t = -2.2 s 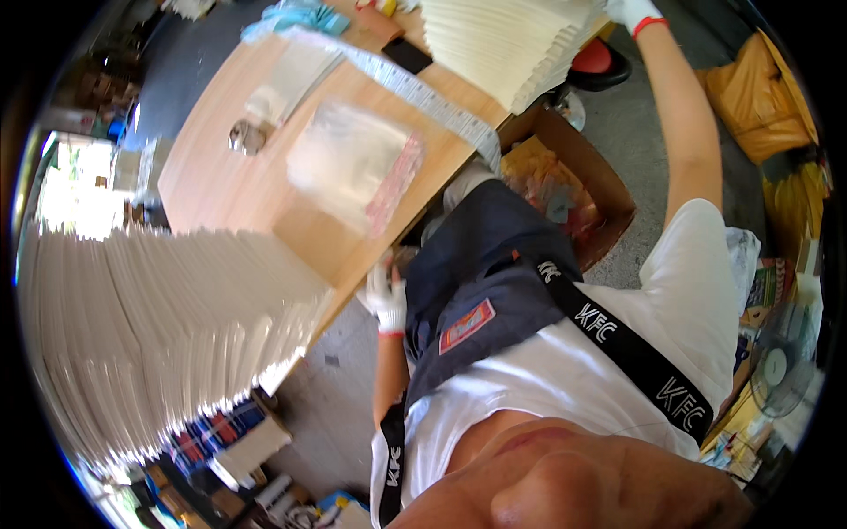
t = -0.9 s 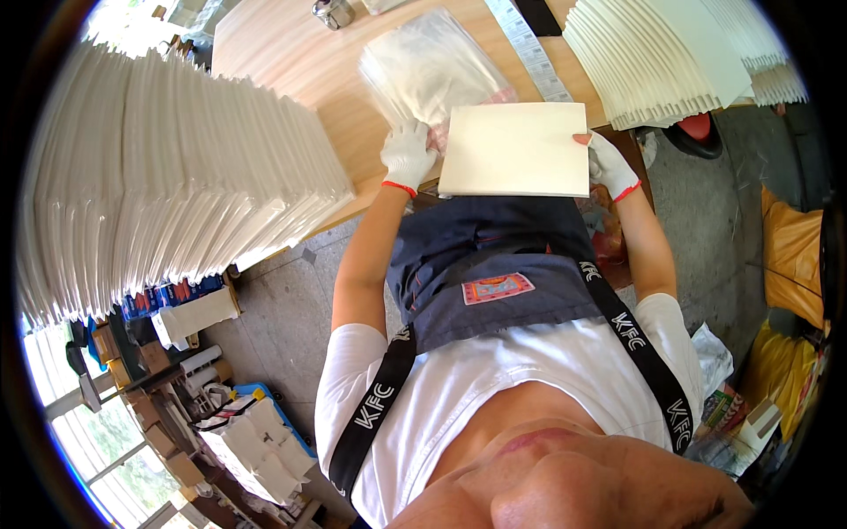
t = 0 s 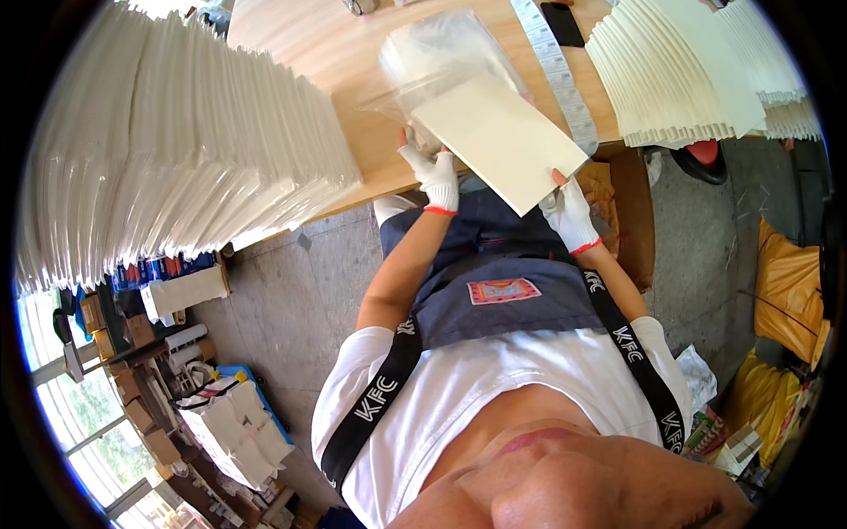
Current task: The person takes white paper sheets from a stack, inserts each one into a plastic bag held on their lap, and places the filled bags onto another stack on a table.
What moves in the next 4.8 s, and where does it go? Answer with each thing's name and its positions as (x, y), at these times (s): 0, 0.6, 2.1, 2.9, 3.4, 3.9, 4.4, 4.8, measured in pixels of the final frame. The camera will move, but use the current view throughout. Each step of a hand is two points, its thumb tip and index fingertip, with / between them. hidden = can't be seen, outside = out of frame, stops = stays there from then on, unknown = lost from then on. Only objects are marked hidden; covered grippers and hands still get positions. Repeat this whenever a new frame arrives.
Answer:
cream paper booklet: (500, 139) (478, 111) (465, 114) (462, 131) (462, 136) (462, 136) (461, 135) (462, 123)
clear plastic bag: (443, 73) (469, 105) (464, 122) (462, 130) (461, 134) (461, 134) (460, 134) (460, 121)
long strip of barcode labels: (556, 69) (556, 69) (556, 69) (556, 69) (589, 114) (584, 109) (560, 73) (560, 73)
small barcode sticker: hidden hidden hidden hidden hidden (577, 186) (464, 87) (471, 84)
left hand: (445, 145)/(421, 124) (480, 195)/(486, 193) (435, 203)/(437, 201) (426, 188)/(422, 188) (508, 194)/(514, 191) (559, 183)/(563, 185) (437, 196)/(441, 199) (424, 176)/(426, 174)
right hand: (557, 165)/(554, 155) (523, 178)/(511, 168) (619, 222)/(623, 220) (531, 155)/(539, 162) (595, 176)/(596, 163) (591, 187)/(600, 184) (476, 79)/(475, 77) (518, 91)/(524, 103)

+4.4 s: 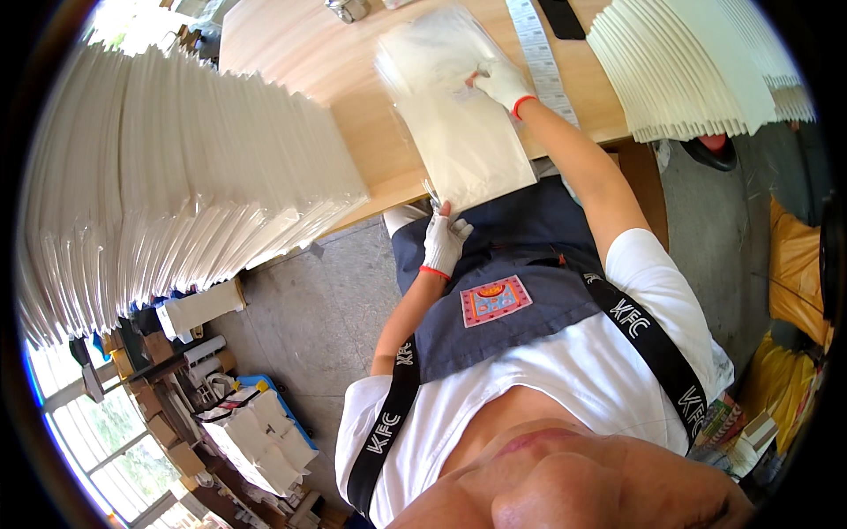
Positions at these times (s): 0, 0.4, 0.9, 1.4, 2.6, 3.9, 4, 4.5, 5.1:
cream paper booklet: (466, 143) (465, 134) (333, 18) hidden hidden hidden hidden hidden hidden
clear plastic bag: (464, 142) (464, 133) (337, 15) hidden hidden hidden hidden hidden hidden
cream paper booklet: hidden hidden hidden hidden (745, 99) (515, 141) (514, 141) (474, 111) (466, 111)
clear plastic bag: hidden hidden (462, 94) (462, 94) (462, 94) (448, 75) (445, 77) (463, 104) (466, 121)
left hand: (446, 205)/(451, 207) (431, 189)/(433, 186) (233, 315)/(116, 265) unknown
right hand: (476, 82)/(474, 79) (520, 93)/(527, 104) outside unknown

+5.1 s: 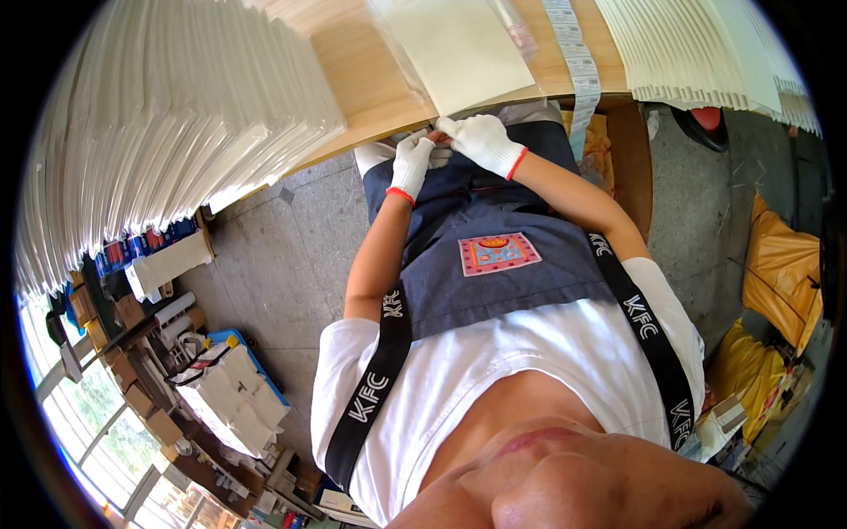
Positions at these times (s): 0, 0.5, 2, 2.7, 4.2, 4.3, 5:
cream paper booklet: (457, 46) (459, 56) (447, 78) (451, 78) hidden hidden hidden
clear plastic bag: (457, 56) (459, 62) (446, 76) (450, 77) hidden hidden hidden
long strip of barcode labels: (574, 46) (574, 46) (632, 79) (631, 29) stops
small barcode sticker: hidden hidden (580, 141) (463, 53) hidden hidden hidden
left hand: (433, 134)/(441, 136) (416, 148)/(415, 139) (559, 132)/(566, 133) (421, 146)/(418, 143) unknown
right hand: (449, 138)/(453, 129) (629, 186)/(632, 185) (597, 154)/(600, 148) (478, 46)/(472, 46) unknown

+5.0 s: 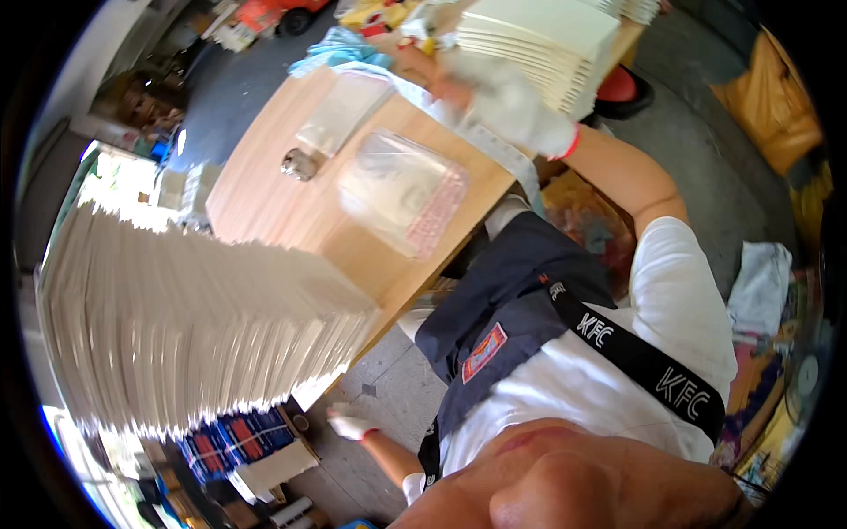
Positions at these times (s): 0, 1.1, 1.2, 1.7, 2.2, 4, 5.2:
cream paper booklet: (545, 20) (513, 88) (500, 153) (498, 217) (465, 211) (424, 224) (431, 236)
clear plastic bag: (404, 192) (404, 192) (389, 188) (403, 186) (392, 191) (425, 228) (430, 235)
long strip of barcode labels: (487, 142) (487, 142) (487, 142) (487, 142) (487, 142) (487, 142) (503, 152)
left hand: (330, 414)/(333, 409) (433, 229)/(421, 221) (433, 227)/(419, 218) (424, 238)/(418, 228) (423, 249)/(411, 235) (440, 300)/(446, 300) (455, 296)/(460, 288)
right hand: (451, 89)/(440, 87) (571, 59)/(560, 62) (556, 109)/(545, 113) (536, 179)/(524, 181) (516, 208)/(510, 207) (610, 204)/(617, 199) (551, 188)/(555, 174)

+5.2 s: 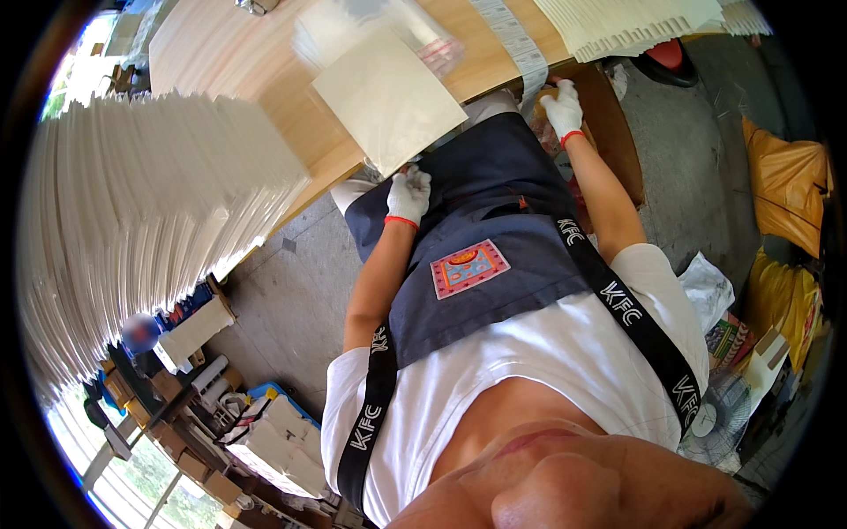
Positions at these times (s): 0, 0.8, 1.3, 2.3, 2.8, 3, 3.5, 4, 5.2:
cream paper booklet: (389, 101) (387, 97) (384, 123) hidden hidden hidden hidden hidden hidden
clear plastic bag: (388, 99) (385, 95) (383, 122) hidden hidden hidden hidden hidden hidden
cream paper booklet: hidden hidden hidden hidden hidden hidden outside outside (435, 77)
clear plastic bag: hidden hidden hidden (372, 45) (372, 45) (372, 45) (372, 45) (372, 45) (357, 35)
long strip of barcode labels: (513, 37) (488, 42) (500, 13) stops
small barcode sticker: hidden (532, 91) (380, 68) hidden hidden hidden hidden hidden hidden
left hand: (398, 172)/(405, 165) (511, 147)/(516, 154) (381, 193)/(389, 193) unknown
right hand: (548, 96)/(559, 84) (538, 103)/(538, 97) (385, 55)/(388, 54) unknown

